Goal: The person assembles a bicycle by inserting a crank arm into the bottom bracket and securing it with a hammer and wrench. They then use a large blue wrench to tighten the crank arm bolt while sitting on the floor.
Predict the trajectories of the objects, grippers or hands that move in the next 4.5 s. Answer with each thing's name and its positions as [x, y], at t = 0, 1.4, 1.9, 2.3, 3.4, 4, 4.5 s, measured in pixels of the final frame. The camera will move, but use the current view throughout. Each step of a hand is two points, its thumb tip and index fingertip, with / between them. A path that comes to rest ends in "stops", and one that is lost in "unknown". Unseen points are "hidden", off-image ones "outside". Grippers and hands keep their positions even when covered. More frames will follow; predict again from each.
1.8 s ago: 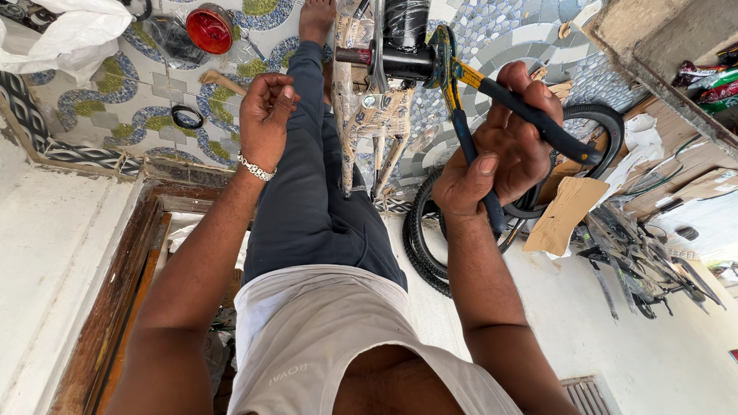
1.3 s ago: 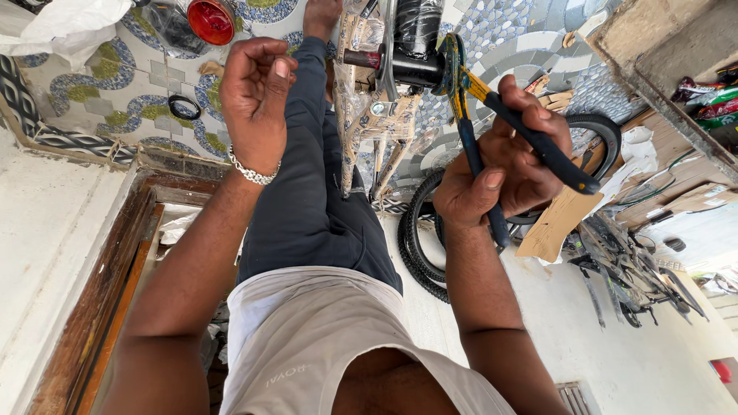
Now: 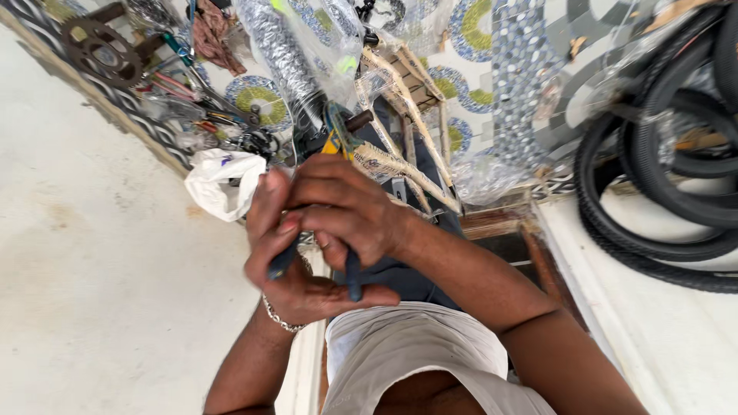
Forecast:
yellow and blue slip-joint pliers: [332, 152] [349, 153] [349, 151] [352, 152] [359, 140] [360, 128] [300, 199]
left hand: [392, 309]/[289, 221] [396, 263]/[324, 238] [391, 258]/[333, 236] [386, 267]/[317, 243] [359, 242]/[304, 238] [348, 221]/[263, 202] [345, 295]/[164, 225]
right hand: [313, 228]/[299, 213] [310, 248]/[300, 213] [316, 247]/[314, 218] [318, 245]/[315, 219] [321, 241]/[316, 204] [288, 208]/[282, 164] [315, 197]/[283, 170]

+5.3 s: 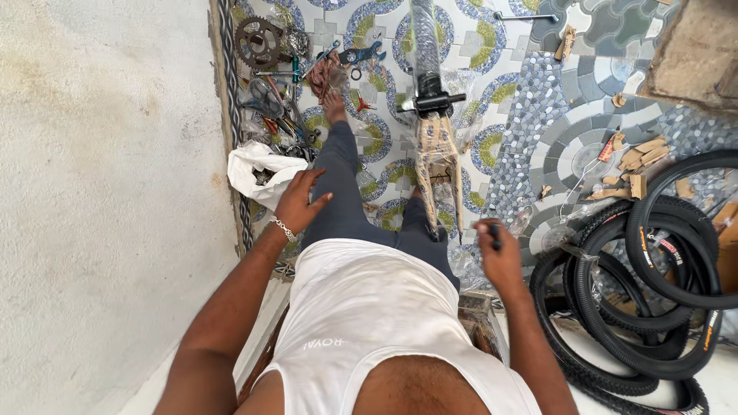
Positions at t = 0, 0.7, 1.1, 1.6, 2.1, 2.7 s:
yellow and blue slip-joint pliers: [494, 236] [355, 72] [378, 95] [380, 84] stops
large flat blue wrench: [361, 54] [361, 54] [368, 52] [374, 58] [310, 11] outside
small metal lock ring: [355, 74] [355, 74] [355, 76] [354, 79] [353, 82] [367, 54]
left hand: [329, 197]/[322, 170] [304, 73]/[303, 65] [352, 57]/[353, 46] [357, 59]/[356, 52] [317, 32]/[306, 7] [360, 12]/outside
right hand: [481, 228]/[476, 230] [343, 65]/[349, 71] [378, 81]/[387, 90] [357, 81]/[359, 67] [347, 81]/[356, 74] [370, 46]/[368, 40]

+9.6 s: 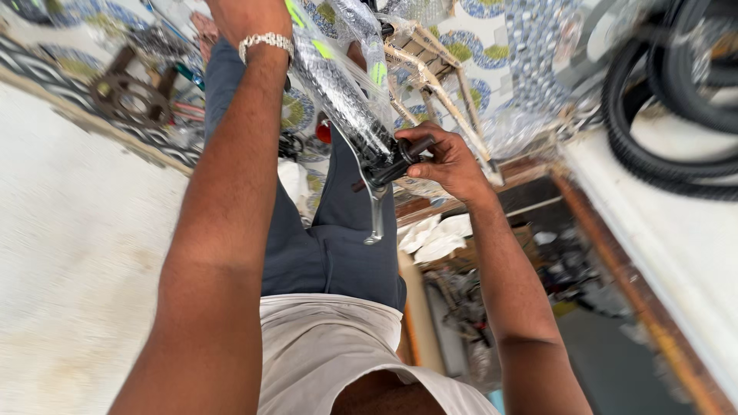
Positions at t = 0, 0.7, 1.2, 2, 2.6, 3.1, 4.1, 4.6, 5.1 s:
plastic-wrapped bicycle frame: [352, 104] [346, 100] [344, 93] [348, 91] [344, 89] [349, 90] [345, 92] [294, 66] outside
right hand: [406, 177]/[398, 139] [399, 170]/[406, 131] [400, 163]/[419, 127] [400, 160]/[419, 123] [394, 150]/[419, 134] [398, 163]/[406, 135] [401, 148]/[417, 135] [447, 209]/[460, 203] [261, 190]/[257, 188]

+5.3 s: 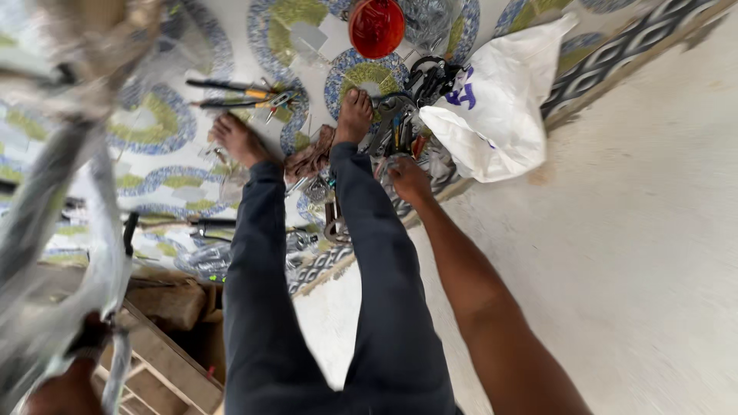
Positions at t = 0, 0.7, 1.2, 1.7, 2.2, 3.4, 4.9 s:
large flat blue wrench: [92, 334] hidden hidden hidden [16, 346] outside outside
claw hammer with blue and black handle: hidden [396, 141] [396, 142] [408, 170] [441, 192] [368, 325] outside
plastic-wrapped bicycle frame: [63, 173] [82, 164] [66, 163] [58, 181] [138, 269] [86, 322] [86, 322]
left hand: [225, 159]/[224, 155] [276, 121]/[260, 114] [280, 130]/[261, 120] [274, 137]/[247, 122] [54, 333]/outside outside outside
right hand: [389, 167]/[399, 156] [391, 159]/[406, 143] [388, 156]/[411, 137] [396, 167]/[412, 162] [425, 201]/[448, 191] [351, 340]/[371, 309] outside

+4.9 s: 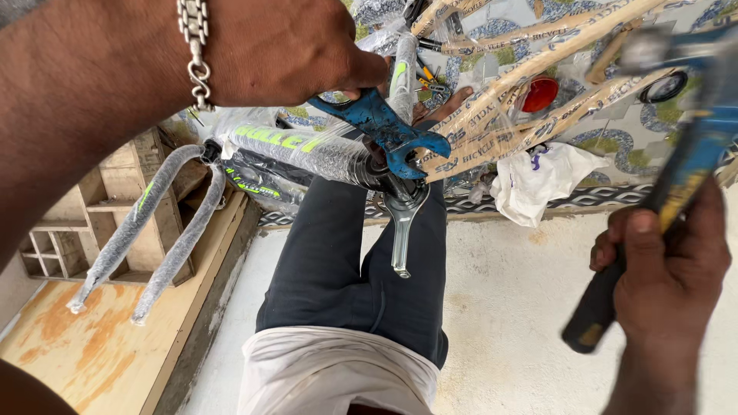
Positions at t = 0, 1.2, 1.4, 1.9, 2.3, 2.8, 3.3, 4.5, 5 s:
large flat blue wrench: [376, 120] [367, 132] [363, 134] [335, 143] [357, 157] [369, 153] [369, 166] [366, 155] [355, 153]
claw hammer with blue and black handle: [680, 184] [641, 270] [538, 244] [552, 261] [513, 265] [504, 272] [559, 321] [469, 266] [455, 255]
left hand: [338, 84]/[363, 75] [322, 88]/[357, 79] [312, 87]/[355, 83] [291, 96]/[312, 85] [304, 130]/[322, 105] [321, 105]/[318, 87] [316, 118]/[330, 98] [324, 86]/[327, 80] [318, 105]/[322, 93]
right hand: [625, 223]/[656, 181] [556, 269]/[586, 252] [526, 272]/[554, 238] [516, 278]/[557, 241] [489, 286]/[529, 250] [476, 296]/[509, 274] [500, 317]/[555, 303] [446, 285]/[485, 266] [449, 288]/[469, 281]

